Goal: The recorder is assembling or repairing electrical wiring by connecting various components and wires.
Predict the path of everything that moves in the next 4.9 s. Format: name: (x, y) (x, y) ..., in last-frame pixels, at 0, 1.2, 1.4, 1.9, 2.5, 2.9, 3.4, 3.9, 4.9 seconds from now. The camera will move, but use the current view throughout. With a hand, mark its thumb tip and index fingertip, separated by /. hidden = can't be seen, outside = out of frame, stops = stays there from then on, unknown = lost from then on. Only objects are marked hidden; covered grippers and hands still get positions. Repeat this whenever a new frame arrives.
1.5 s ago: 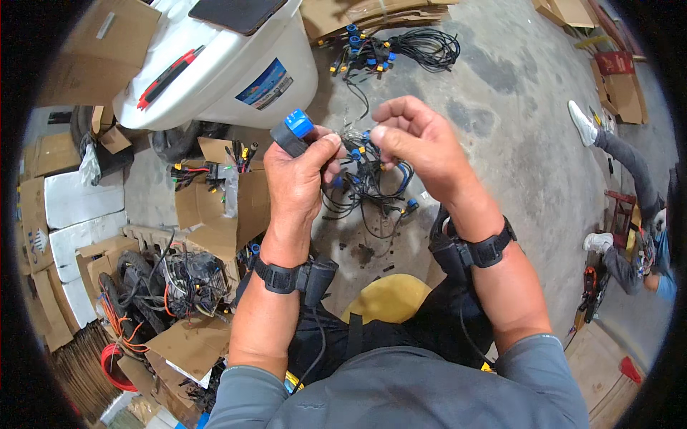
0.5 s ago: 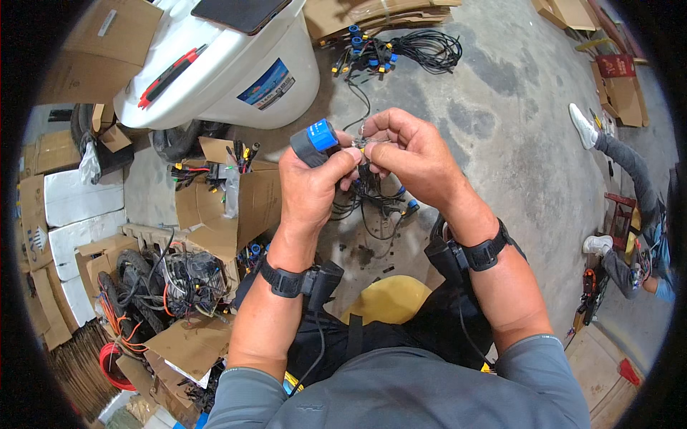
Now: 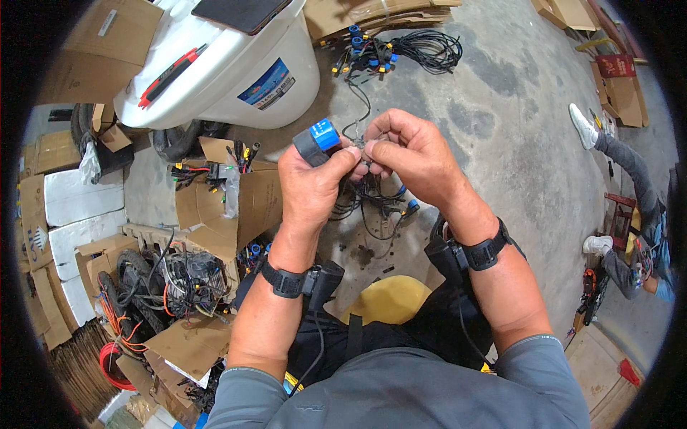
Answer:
black cable with blue connector: (319, 140) (326, 143) (334, 146) (331, 143) (324, 141) (325, 139) (320, 141) (314, 133) (333, 147)
left hand: (356, 149)/(352, 147) (363, 151)/(363, 152) (366, 150)/(364, 148) (361, 153)/(353, 148) (356, 153)/(350, 147) (355, 154)/(348, 146) (356, 159)/(352, 145) (350, 157)/(352, 140) (369, 157)/(361, 147)
right hand: (373, 145)/(368, 144) (393, 114)/(386, 114) (388, 121)/(381, 121) (385, 129)/(384, 113) (396, 131)/(374, 103) (391, 141)/(368, 129) (381, 152)/(369, 146) (376, 155)/(369, 149) (376, 152)/(378, 155)

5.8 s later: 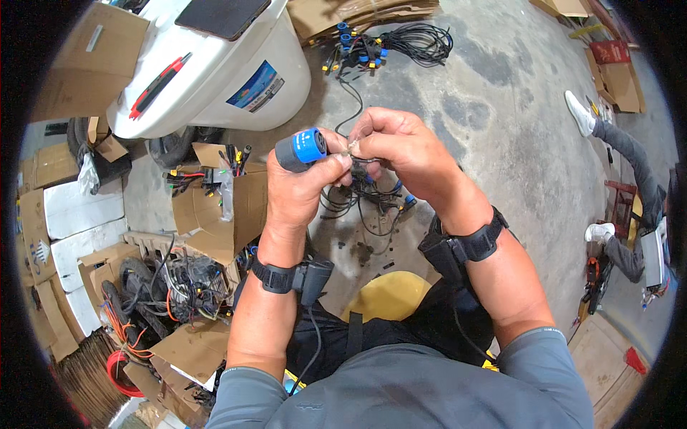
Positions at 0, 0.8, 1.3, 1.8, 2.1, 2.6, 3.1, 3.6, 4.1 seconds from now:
black cable with blue connector: (303, 148) (306, 154) (309, 145) (311, 143) (310, 143) (304, 140) (315, 139) (321, 144) (314, 148)
left hand: (346, 157)/(342, 150) (348, 165)/(346, 157) (347, 153)/(342, 146) (345, 147)/(335, 142) (344, 145)/(334, 140) (337, 142)/(331, 139) (344, 147)/(336, 142) (352, 151)/(345, 143) (349, 156)/(339, 147)
right hand: (358, 148)/(352, 148) (363, 134)/(359, 141) (368, 126)/(361, 126) (359, 142)/(360, 144) (358, 144)/(358, 140) (356, 147)/(353, 143) (370, 131)/(369, 126) (371, 132)/(369, 129) (368, 134)/(366, 132)

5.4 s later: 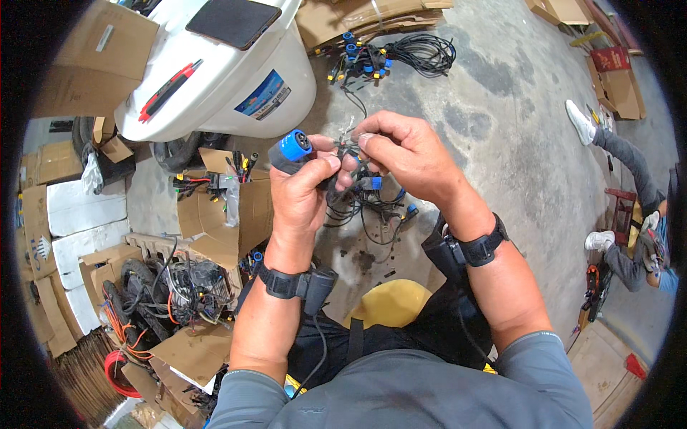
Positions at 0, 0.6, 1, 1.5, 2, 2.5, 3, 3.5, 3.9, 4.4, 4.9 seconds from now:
black cable with blue connector: (291, 150) (301, 149) (274, 145) (268, 143) (271, 134) (297, 149) (292, 156) (294, 161) (288, 150) stops
left hand: (333, 160)/(333, 144) (342, 154)/(334, 148) (317, 143)/(307, 143) (310, 140)/(300, 143) (311, 131)/(305, 134) (339, 153)/(337, 148) (334, 162)/(333, 158) (336, 152)/(327, 146) (334, 155)/(332, 156) stops
right hand: (365, 142)/(358, 143) (354, 161)/(360, 166) (328, 179)/(345, 185) (321, 192)/(340, 195) (330, 169)/(346, 179) (370, 130)/(370, 142) (370, 132)/(353, 127) (357, 139)/(351, 141) (362, 139)/(349, 141) (364, 138)/(346, 126) (357, 138)/(355, 129)

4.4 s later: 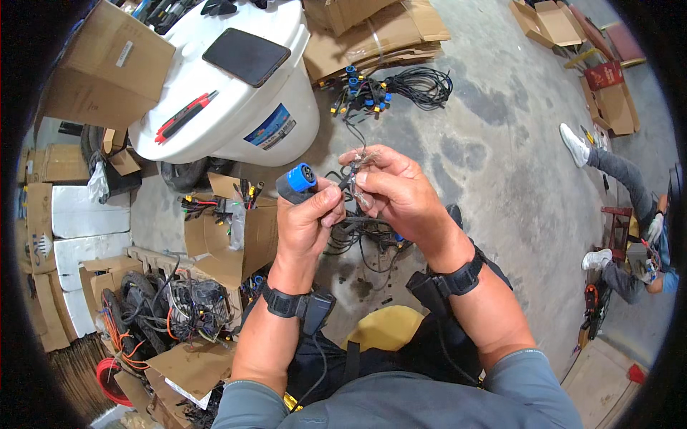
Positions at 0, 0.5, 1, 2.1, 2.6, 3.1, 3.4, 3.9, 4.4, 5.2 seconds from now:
black cable with blue connector: (297, 182) (296, 183) (303, 186) (300, 175) (316, 180) (351, 216) (374, 226) (385, 231) (300, 191) (316, 200)
left hand: (332, 187)/(331, 192) (332, 187)/(331, 191) (338, 186)/(333, 187) (328, 180)/(321, 179) (342, 189)/(335, 186) (355, 208)/(345, 206) (362, 218)/(361, 210) (368, 232)/(372, 216) (334, 194)/(327, 194) (348, 203)/(335, 199)
right hand: (361, 175)/(345, 163) (355, 175)/(353, 166) (359, 169)/(359, 175) (381, 167)/(375, 154) (372, 180)/(367, 172) (376, 180)/(374, 179) (373, 172)/(371, 176) (373, 173)/(374, 173) (389, 166)/(392, 161) (379, 167)/(370, 178)

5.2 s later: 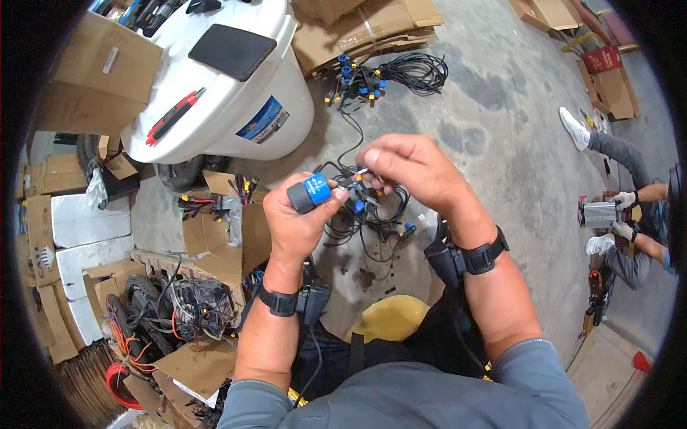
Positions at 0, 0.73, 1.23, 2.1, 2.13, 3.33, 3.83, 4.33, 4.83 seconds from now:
black cable with blue connector: (310, 192) (348, 304) (302, 248) (323, 196) (326, 197) (307, 187) (308, 183) (310, 179) (315, 181)
left hand: (344, 193)/(330, 189) (359, 299)/(350, 290) (330, 249)/(318, 243) (352, 194)/(342, 189) (353, 194)/(343, 189) (348, 192)/(346, 187) (341, 189)/(345, 189) (339, 177)/(340, 176) (346, 187)/(344, 180)
right hand: (374, 154)/(365, 166) (404, 296)/(416, 288) (417, 272)/(434, 263) (368, 201)/(363, 176) (371, 197)/(364, 174) (371, 185)/(365, 186) (358, 198)/(359, 199) (362, 190)/(365, 188) (363, 196)/(368, 194)

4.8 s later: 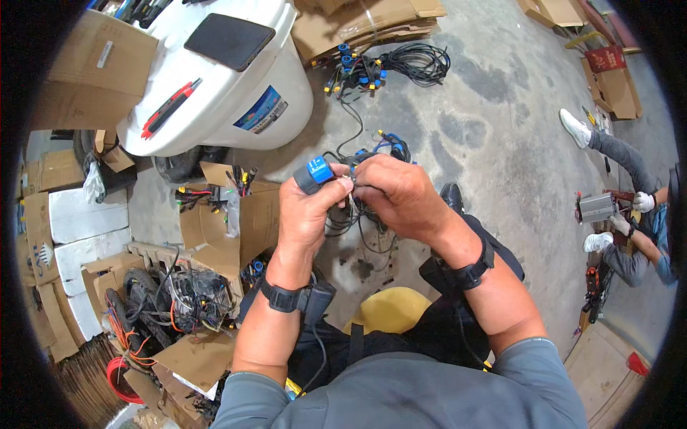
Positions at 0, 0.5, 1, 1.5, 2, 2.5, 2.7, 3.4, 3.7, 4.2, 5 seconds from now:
black cable with blue connector: (315, 174) (313, 172) (306, 172) (312, 178) (322, 171) (333, 144) (332, 128) (377, 269) (385, 275) (383, 285) (359, 286)
left hand: (347, 180)/(344, 172) (347, 186)/(346, 174) (336, 192)/(342, 181) (337, 201)/(346, 197) (351, 186)/(357, 180) (359, 160)/(364, 155) (358, 143)/(359, 142) (388, 279)/(386, 277) (399, 290)/(397, 289) (404, 303)/(402, 298) (380, 299)/(380, 294)
right hand: (363, 190)/(369, 188) (368, 184)/(371, 194) (362, 188)/(371, 207) (363, 192)/(376, 213) (370, 180)/(377, 202) (372, 149)/(380, 165) (369, 139)/(377, 157) (392, 279)/(388, 289) (404, 288)/(399, 296) (411, 286)/(407, 295) (397, 303)/(390, 309)

